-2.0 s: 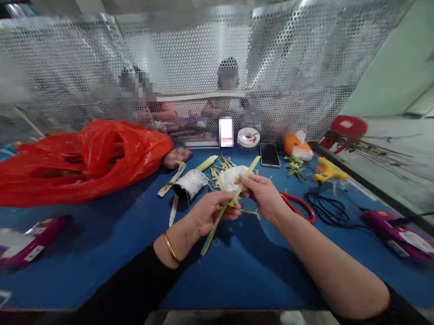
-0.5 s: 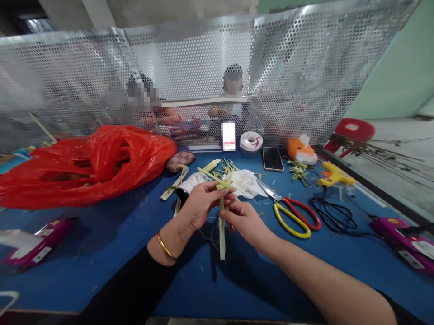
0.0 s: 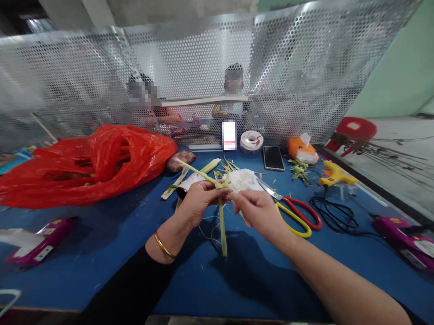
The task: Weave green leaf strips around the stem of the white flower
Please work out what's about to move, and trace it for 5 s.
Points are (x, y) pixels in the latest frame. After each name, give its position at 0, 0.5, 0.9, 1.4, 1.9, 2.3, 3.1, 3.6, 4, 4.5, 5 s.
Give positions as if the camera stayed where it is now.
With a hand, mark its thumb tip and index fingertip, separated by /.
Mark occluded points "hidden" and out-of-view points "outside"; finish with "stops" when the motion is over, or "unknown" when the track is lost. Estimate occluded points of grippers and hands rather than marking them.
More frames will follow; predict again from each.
woven green leaf strips: (222, 186) (244, 221) (247, 225) (229, 193) (228, 191) (230, 174) (234, 178) (233, 181) (235, 185) (242, 194) (243, 197)
left hand: (232, 189)/(229, 186) (254, 234)/(254, 228) (258, 237)/(260, 233) (238, 196)/(236, 191) (234, 195)/(230, 192) (240, 176)/(234, 181) (241, 182)/(238, 184) (240, 180)/(237, 187) (238, 174)/(240, 189) (249, 189)/(249, 200) (251, 193)/(251, 203)
right hand: (230, 194)/(237, 213) (232, 202)/(236, 203) (234, 190)/(237, 193) (231, 203)/(240, 215) (236, 200)/(239, 203) (236, 184)/(243, 197) (237, 166)/(238, 178) (235, 166)/(242, 173) (241, 161)/(248, 176) (230, 178)/(234, 181) (231, 173)/(232, 178)

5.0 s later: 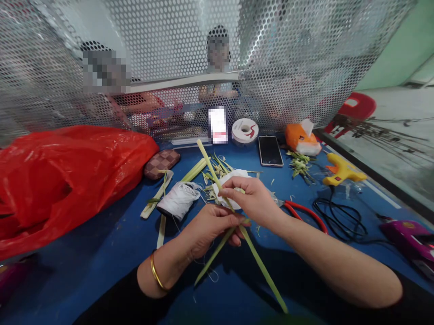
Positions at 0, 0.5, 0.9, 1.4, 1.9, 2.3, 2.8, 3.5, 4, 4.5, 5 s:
woven green leaf strips: (240, 223) (216, 188) (213, 190) (211, 191) (213, 188) (213, 192) (215, 192) (213, 197) (215, 196) (223, 201) (225, 202)
left hand: (249, 218)/(249, 227) (221, 190)/(224, 185) (221, 193)/(223, 195) (221, 194)/(220, 187) (214, 188)/(220, 186) (219, 192)/(220, 194) (215, 184)/(226, 189) (209, 184)/(215, 191) (212, 184)/(217, 192) (220, 193)/(223, 204) (219, 196)/(224, 204)
right hand: (223, 189)/(224, 196) (211, 208)/(221, 223) (211, 211)/(214, 228) (209, 222)/(219, 237) (209, 217)/(211, 233) (208, 224)/(214, 239) (221, 191)/(227, 200) (222, 196)/(228, 206) (220, 189)/(220, 197) (227, 185)/(235, 196) (230, 184)/(237, 197)

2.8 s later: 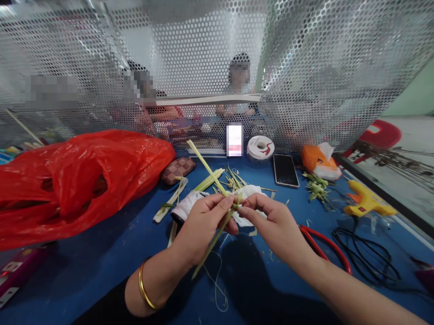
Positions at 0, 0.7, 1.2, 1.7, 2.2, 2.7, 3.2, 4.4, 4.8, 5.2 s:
woven green leaf strips: (235, 205) (232, 210) (235, 210) (241, 216) (244, 218) (243, 216) (243, 215) (237, 205) (235, 218) (230, 234)
left hand: (237, 197)/(245, 203) (229, 197)/(234, 204) (232, 197)/(236, 206) (239, 207)/(241, 219) (239, 210)/(243, 219) (237, 209)/(239, 217) (237, 207)/(240, 217) (236, 198)/(235, 208) (237, 215)/(235, 220) (230, 231)/(229, 229)
right hand: (240, 205)/(245, 215) (242, 210)/(248, 222) (241, 203)/(238, 211) (248, 200)/(254, 212) (251, 200)/(256, 214) (253, 198)/(259, 214) (252, 196)/(258, 210) (239, 207)/(243, 217) (242, 225)/(249, 236) (240, 243)/(242, 255)

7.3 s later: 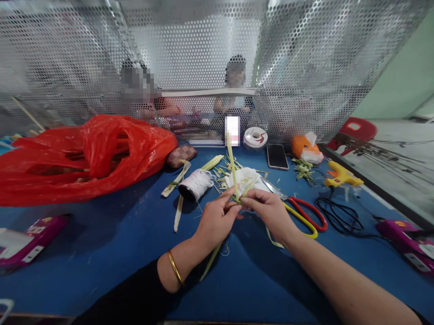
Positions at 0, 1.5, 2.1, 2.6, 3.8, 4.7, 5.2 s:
woven green leaf strips: (237, 200) (240, 198) (240, 199) (236, 203) (229, 184) (232, 187) (253, 221)
left hand: (241, 206)/(239, 187) (238, 198)/(231, 201) (242, 200)/(246, 195) (238, 199)/(236, 201) (233, 182)/(231, 176) (239, 184)/(238, 182) (270, 228)/(268, 234)
right hand: (241, 198)/(244, 203) (239, 212)/(241, 206) (243, 216)/(247, 219) (243, 210)/(249, 215) (268, 180)/(267, 176) (251, 194)/(252, 203) (248, 206)/(253, 207)

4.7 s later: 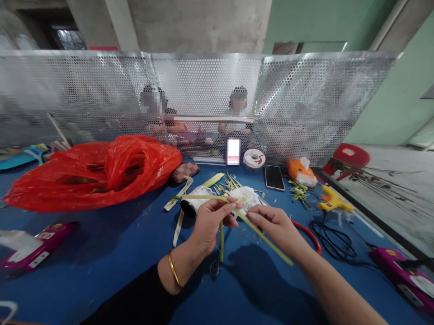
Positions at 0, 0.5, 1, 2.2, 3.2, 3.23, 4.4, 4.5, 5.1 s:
woven green leaf strips: (231, 205) (249, 239) (232, 218) (240, 226) (232, 223) (233, 223) (233, 221) (233, 221) (228, 217)
left hand: (237, 203)/(236, 201) (264, 248)/(263, 254) (239, 209)/(236, 211) (247, 220)/(241, 221) (240, 218)/(241, 217) (241, 218)/(241, 218) (237, 215)/(235, 213) (237, 215)/(234, 212) (231, 209)/(234, 207)
right hand: (248, 213)/(249, 222) (244, 224)/(249, 225) (237, 250)/(231, 253) (248, 241)/(240, 239) (226, 258)/(217, 254) (227, 258)/(217, 253) (248, 212)/(248, 215) (245, 213)/(243, 216) (243, 228)/(235, 219)

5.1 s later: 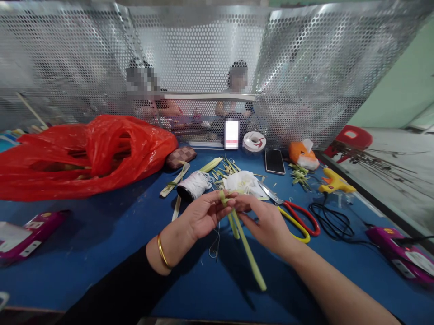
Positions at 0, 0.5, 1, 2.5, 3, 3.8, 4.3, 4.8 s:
woven green leaf strips: (226, 202) (229, 206) (229, 206) (236, 206) (233, 207) (233, 208) (234, 206) (236, 204)
left hand: (229, 194)/(232, 191) (233, 202)/(236, 199) (232, 199)/(233, 198) (245, 202)/(241, 204) (239, 202)/(237, 201) (237, 199)/(239, 200) (233, 201)/(241, 200) (230, 200)/(240, 200)
right hand: (241, 213)/(233, 203) (241, 215)/(234, 217) (240, 210)/(238, 216) (246, 194)/(241, 203) (266, 187)/(261, 187) (260, 202)/(244, 192) (260, 199)/(245, 188) (252, 208)/(242, 186)

